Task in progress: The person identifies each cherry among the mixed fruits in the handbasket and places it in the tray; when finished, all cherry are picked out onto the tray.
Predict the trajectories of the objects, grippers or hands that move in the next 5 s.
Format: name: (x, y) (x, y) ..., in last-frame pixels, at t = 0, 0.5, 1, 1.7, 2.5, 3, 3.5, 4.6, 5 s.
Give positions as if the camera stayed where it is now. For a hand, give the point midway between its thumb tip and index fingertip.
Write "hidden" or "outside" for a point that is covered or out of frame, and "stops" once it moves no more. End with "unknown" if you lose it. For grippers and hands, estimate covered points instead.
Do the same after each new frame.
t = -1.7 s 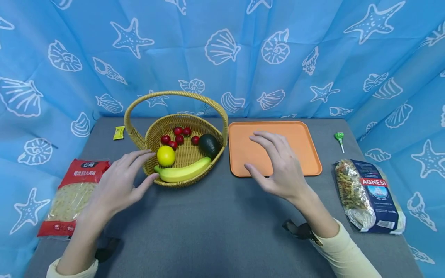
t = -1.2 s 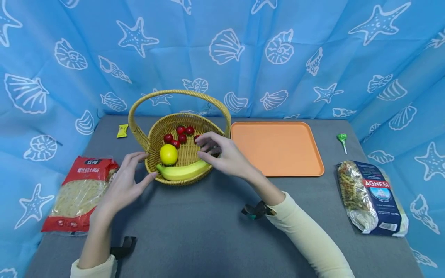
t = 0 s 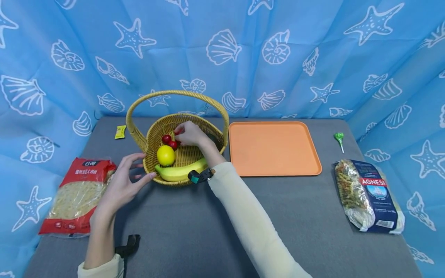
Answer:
red cherry: (178, 140) (176, 140) (176, 139) (205, 149) (244, 130) (237, 134) stops
right hand: (179, 135) (180, 141) (178, 141) (206, 150) (246, 131) (240, 134) (240, 131) (189, 148) (175, 143)

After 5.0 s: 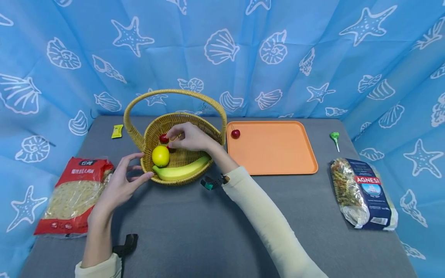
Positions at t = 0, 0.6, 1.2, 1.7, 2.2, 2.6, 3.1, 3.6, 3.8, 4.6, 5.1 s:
red cherry: (171, 149) (171, 147) (177, 143) (192, 143) (238, 133) (252, 129) stops
right hand: (173, 142) (174, 150) (178, 146) (194, 148) (241, 136) (255, 130) (253, 131) (254, 129) (254, 127) (210, 144) (180, 135)

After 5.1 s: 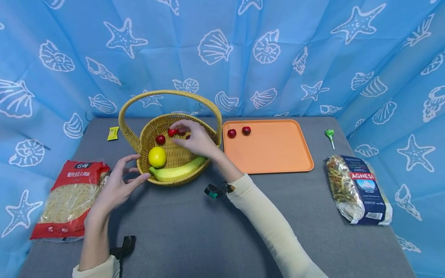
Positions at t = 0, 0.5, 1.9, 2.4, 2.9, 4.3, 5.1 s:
red cherry: (188, 137) hidden (175, 147) (210, 150) (257, 125) (258, 129) (258, 129)
right hand: (176, 135) (170, 142) (177, 149) (212, 153) (259, 126) (257, 124) (184, 139)

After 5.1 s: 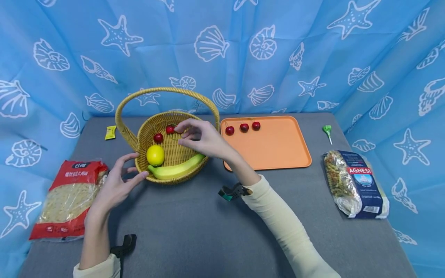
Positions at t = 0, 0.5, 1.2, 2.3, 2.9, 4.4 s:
red cherry: (159, 138) (159, 138) (157, 140) (197, 145) (234, 149) hidden
right hand: (182, 137) (163, 135) (160, 140) (201, 149) (236, 151) (223, 148)

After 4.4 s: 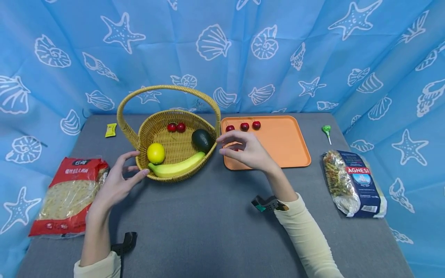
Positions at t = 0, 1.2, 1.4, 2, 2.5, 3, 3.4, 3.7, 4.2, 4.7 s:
red cherry: (172, 127) (170, 127) (169, 129) (167, 130) (181, 136) (226, 143) (249, 138) (249, 143) stops
right hand: (224, 147) (170, 127) (169, 128) (169, 130) (183, 137) (227, 147) (250, 139) (250, 144) (249, 147) (250, 143)

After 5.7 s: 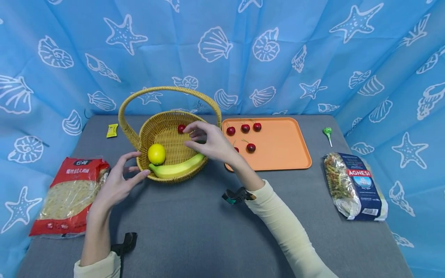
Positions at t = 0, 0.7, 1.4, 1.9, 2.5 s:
red cherry: (181, 129) (175, 129) (170, 129) (183, 137) (253, 137)
right hand: (189, 138) (175, 127) (170, 131) (183, 139) (251, 138)

